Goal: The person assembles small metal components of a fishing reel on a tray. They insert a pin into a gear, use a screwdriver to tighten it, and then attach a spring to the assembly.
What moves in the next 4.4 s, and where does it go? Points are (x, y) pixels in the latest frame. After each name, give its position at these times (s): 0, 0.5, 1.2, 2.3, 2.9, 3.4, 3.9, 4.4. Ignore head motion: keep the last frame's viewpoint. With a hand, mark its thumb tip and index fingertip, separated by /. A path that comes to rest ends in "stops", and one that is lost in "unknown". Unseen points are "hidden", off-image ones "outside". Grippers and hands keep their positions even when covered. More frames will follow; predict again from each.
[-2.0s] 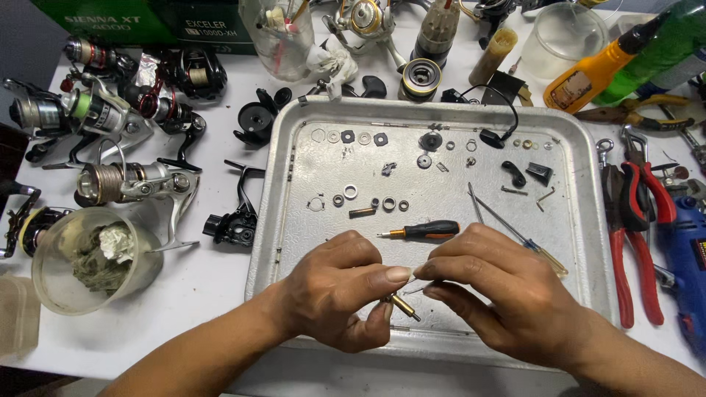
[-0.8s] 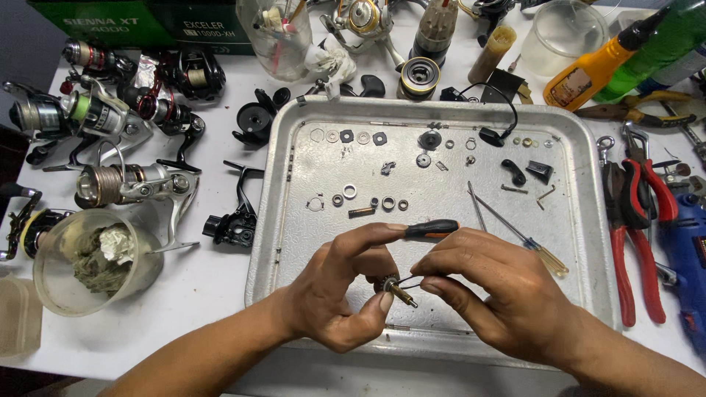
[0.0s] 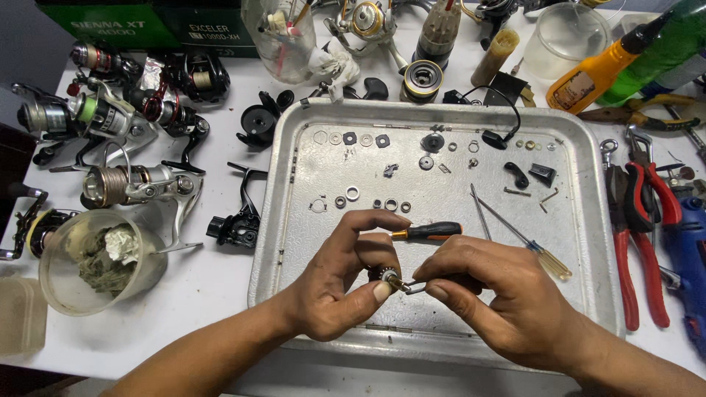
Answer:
metal reel shaft with small gear: (392, 278) (393, 276) (400, 303) (402, 321) (404, 331) stops
metal tweezers: (428, 285) (432, 281) (419, 295) (411, 300) (408, 308) (407, 314) stops
left hand: (386, 288)/(403, 224) (387, 286)/(401, 228) (393, 309)/(431, 220) (397, 322)/(445, 230) (399, 336)/(456, 250) (397, 334)/(449, 277) (400, 332)/(431, 291) (403, 331)/(431, 290)
right hand: (432, 287)/(418, 281) (434, 286)/(421, 275) (432, 294)/(419, 291) (430, 303)/(416, 303) (432, 311)/(411, 312) (423, 302)/(407, 312) (428, 302)/(405, 309) (429, 299)/(411, 310)

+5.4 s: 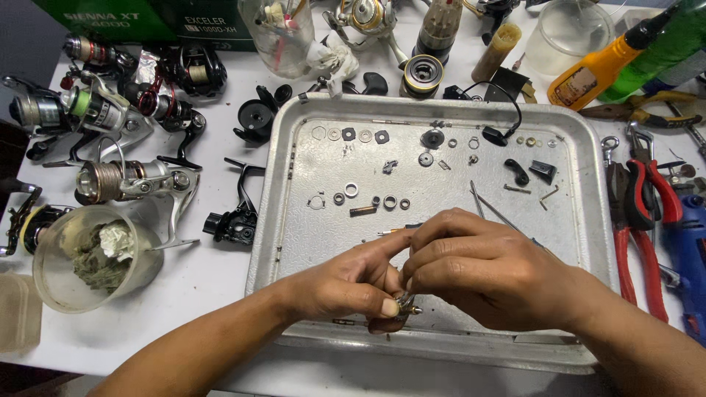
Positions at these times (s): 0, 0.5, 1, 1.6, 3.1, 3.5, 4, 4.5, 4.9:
metal reel shaft with small gear: (403, 307) (383, 278) (383, 280) (386, 264) (385, 258) (382, 254) (387, 261) stops
metal tweezers: (409, 294) (430, 259) (426, 273) (423, 275) (417, 255) (421, 265) (416, 265) (418, 264) (412, 266)
left hand: (396, 312)/(446, 237) (374, 280)/(428, 200) (374, 282)/(428, 202) (381, 270)/(407, 183) (386, 267)/(393, 176) (382, 260)/(401, 177) (386, 268)/(406, 187) (387, 263)/(387, 254) (388, 267)/(386, 258)
right hand: (427, 290)/(415, 286) (427, 272)/(421, 260) (418, 292)/(417, 269) (421, 289)/(420, 275) (412, 265)/(418, 259) (418, 272)/(420, 267) (414, 272)/(418, 262) (412, 274)/(412, 260) (415, 277)/(407, 263)

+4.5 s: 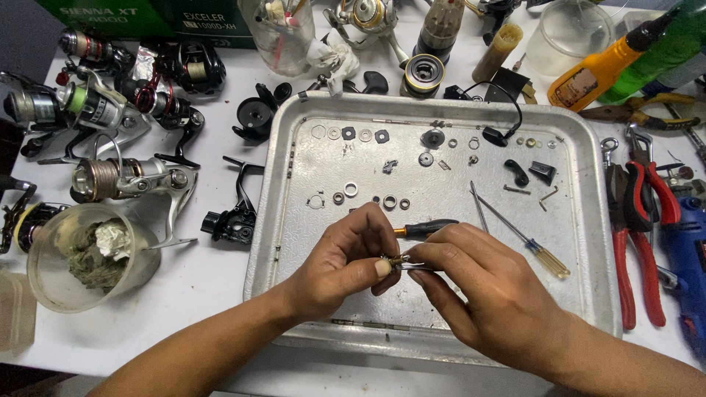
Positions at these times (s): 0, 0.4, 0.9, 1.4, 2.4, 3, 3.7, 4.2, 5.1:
metal reel shaft with small gear: (390, 262) (391, 265) (393, 267) (394, 266) (392, 262) (392, 267) (394, 294) (395, 304) (394, 314)
metal tweezers: (420, 265) (414, 266) (415, 269) (414, 270) (408, 270) (405, 275) (412, 289) (418, 298) (427, 298)
left hand: (390, 263)/(389, 254) (390, 267)/(388, 258) (390, 267)/(383, 258) (387, 267)/(383, 256) (384, 263)/(377, 252) (383, 268)/(375, 259) (390, 300)/(397, 268) (388, 308)/(401, 268) (390, 317)/(416, 285)
right hand: (414, 275)/(414, 260) (416, 277)/(409, 263) (417, 276)/(409, 264) (417, 277)/(408, 265) (413, 274)/(408, 258) (412, 275)/(406, 264) (422, 285)/(405, 274) (431, 301)/(420, 285) (435, 298)/(426, 294)

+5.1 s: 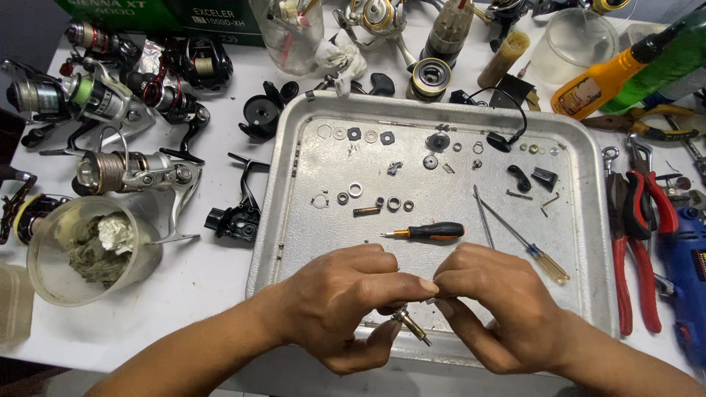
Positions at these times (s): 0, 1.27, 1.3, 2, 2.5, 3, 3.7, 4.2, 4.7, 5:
metal reel shaft with small gear: (402, 315) (405, 317) (405, 317) (410, 308) (411, 294) (411, 291) (407, 289) (408, 305) (408, 314) (409, 318)
metal tweezers: (434, 300) (428, 307) (428, 307) (437, 296) (439, 283) (440, 281) (438, 280) (440, 295) (425, 309) (423, 311)
left hand: (396, 318)/(425, 287) (395, 323)/(437, 285) (396, 324)/(438, 286) (398, 312)/(414, 299) (403, 300)/(408, 290) (405, 294)/(402, 285) (400, 294)/(403, 281) (397, 313)/(445, 231) (394, 324)/(442, 209) (393, 326)/(443, 210)
right hand: (441, 300)/(433, 296) (433, 313)/(429, 303) (433, 314)/(428, 304) (436, 304)/(427, 305) (431, 291)/(422, 296) (433, 288)/(421, 288) (431, 288)/(420, 288) (444, 301)/(429, 291) (423, 306)/(423, 299) (423, 309)/(427, 307)

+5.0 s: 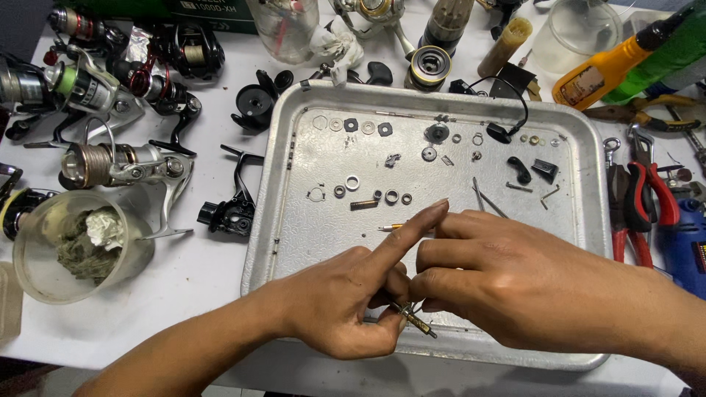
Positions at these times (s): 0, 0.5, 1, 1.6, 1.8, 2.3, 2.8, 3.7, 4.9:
metal reel shaft with small gear: (406, 312) (405, 314) (407, 313) (407, 314) (405, 317) (415, 331) (413, 270) (426, 273) (420, 282)
metal tweezers: (420, 305) (415, 310) (417, 308) (423, 312) (425, 304) (455, 302) (471, 288) (479, 240) (455, 281)
left hand: (390, 320)/(441, 202) (392, 320)/(437, 201) (395, 318)/(441, 202) (393, 326)/(439, 205) (393, 325)/(437, 204) (396, 323)/(427, 304) (408, 277)/(416, 234) (430, 290)/(429, 265) (433, 304)/(418, 274)
right hand: (420, 303)/(425, 301) (426, 297)/(416, 303) (427, 295)/(399, 287) (448, 294)/(433, 302) (447, 310)/(427, 312) (450, 307)/(437, 293) (436, 284)/(436, 270) (461, 265)/(459, 232) (453, 293)/(458, 271)

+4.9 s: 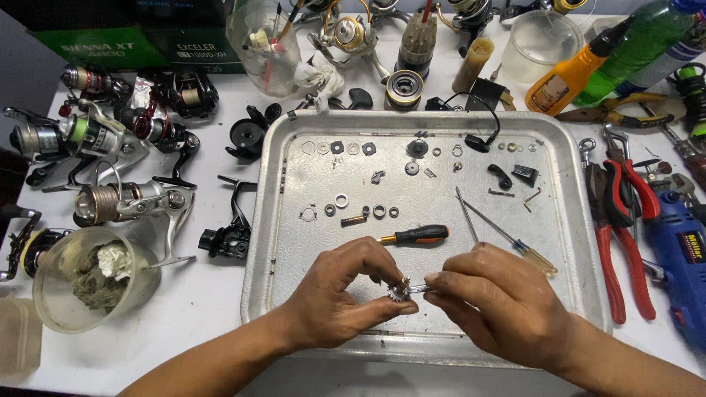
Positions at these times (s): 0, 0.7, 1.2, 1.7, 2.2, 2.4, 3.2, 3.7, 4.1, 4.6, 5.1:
metal reel shaft with small gear: (399, 291) (357, 223) (366, 228) (367, 233) (351, 222) (351, 221) (374, 243) (348, 217) (338, 214) (329, 205) (343, 214)
metal tweezers: (429, 288) (477, 198) (466, 224) (478, 205) (488, 208) stops
black and orange screwdriver: (415, 236) (415, 236) (415, 236) (415, 236) (415, 236) (415, 236) (454, 255) (438, 241) (439, 260) (417, 345) (403, 347)
left hand: (413, 311)/(397, 283) (369, 229)/(359, 210) (378, 238)/(366, 220) (379, 240)/(367, 224) (364, 225)/(345, 211) (367, 222)/(347, 209) (382, 255)/(389, 227) (360, 223)/(359, 205) (355, 215)/(358, 208) (347, 210)/(349, 200) (362, 222)/(364, 213)
right hand: (432, 299)/(434, 278) (471, 202)/(477, 193) (456, 228)/(453, 217) (473, 211)/(479, 196) (526, 235)/(544, 234) (452, 254)/(446, 222) (427, 275)/(426, 256) (423, 254)/(411, 230) (423, 273)/(416, 259) (402, 346)/(385, 334) (391, 330)/(395, 326)

